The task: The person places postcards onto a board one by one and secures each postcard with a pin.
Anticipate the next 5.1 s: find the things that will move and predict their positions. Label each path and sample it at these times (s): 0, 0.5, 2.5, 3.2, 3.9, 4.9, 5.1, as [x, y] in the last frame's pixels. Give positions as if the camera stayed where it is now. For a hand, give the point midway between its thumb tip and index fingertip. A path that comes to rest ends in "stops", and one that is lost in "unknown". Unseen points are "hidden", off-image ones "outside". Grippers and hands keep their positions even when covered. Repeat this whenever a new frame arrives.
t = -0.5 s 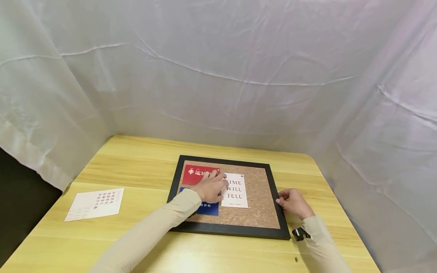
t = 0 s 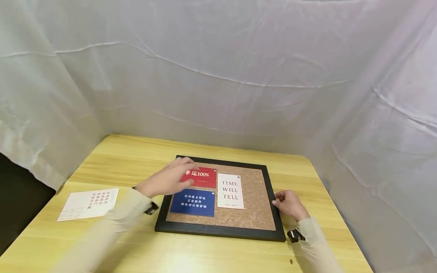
white postcard with red Chinese text: [89, 205] [89, 205] hidden [97, 204] [104, 199] [131, 189] [136, 187]
left hand: [198, 176] [125, 175] unknown

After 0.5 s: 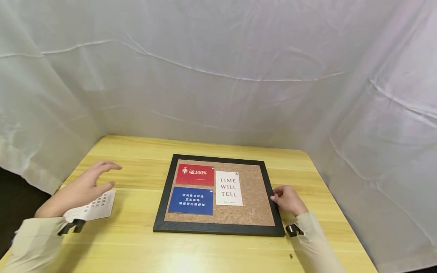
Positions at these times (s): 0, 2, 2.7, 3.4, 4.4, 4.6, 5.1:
white postcard with red Chinese text: [94, 207] hidden [94, 207] [101, 200] [128, 189] [133, 188] [147, 186]

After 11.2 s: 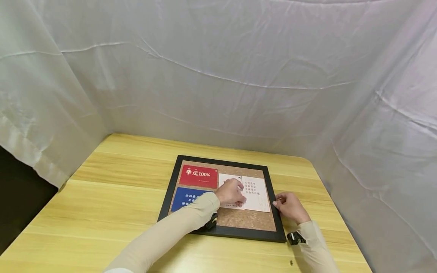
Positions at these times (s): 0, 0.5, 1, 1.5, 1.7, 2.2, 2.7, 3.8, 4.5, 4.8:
right hand: [275, 201] [275, 201] [275, 201] [276, 201] [275, 201] [275, 201] [275, 201] [286, 219] [290, 255] [290, 263]

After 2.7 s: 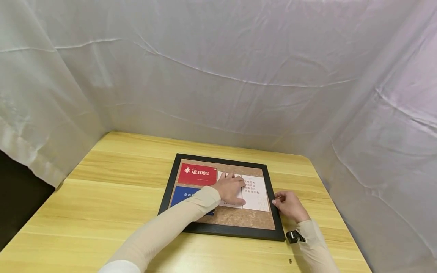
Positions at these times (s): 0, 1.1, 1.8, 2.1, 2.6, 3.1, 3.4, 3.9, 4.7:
small metal thumbtack: [290, 261] [290, 261] [290, 261] [290, 261] [290, 258] [291, 249] [293, 242] [292, 229] [289, 214]
right hand: [274, 200] [285, 218] [289, 254] [289, 261] [292, 260] [293, 250] [294, 244] [293, 232] [290, 214]

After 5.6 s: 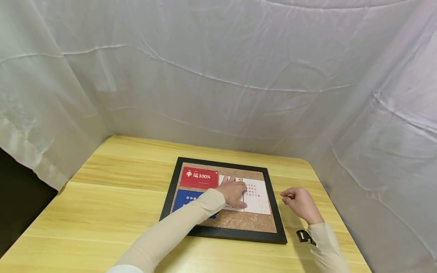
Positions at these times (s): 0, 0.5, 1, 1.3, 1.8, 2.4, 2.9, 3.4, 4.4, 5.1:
small metal thumbtack: [282, 197] [278, 190] [275, 185] [273, 182] [269, 179] [264, 180] stops
right hand: [283, 198] [280, 190] [276, 185] [274, 182] [270, 180] [266, 181] stops

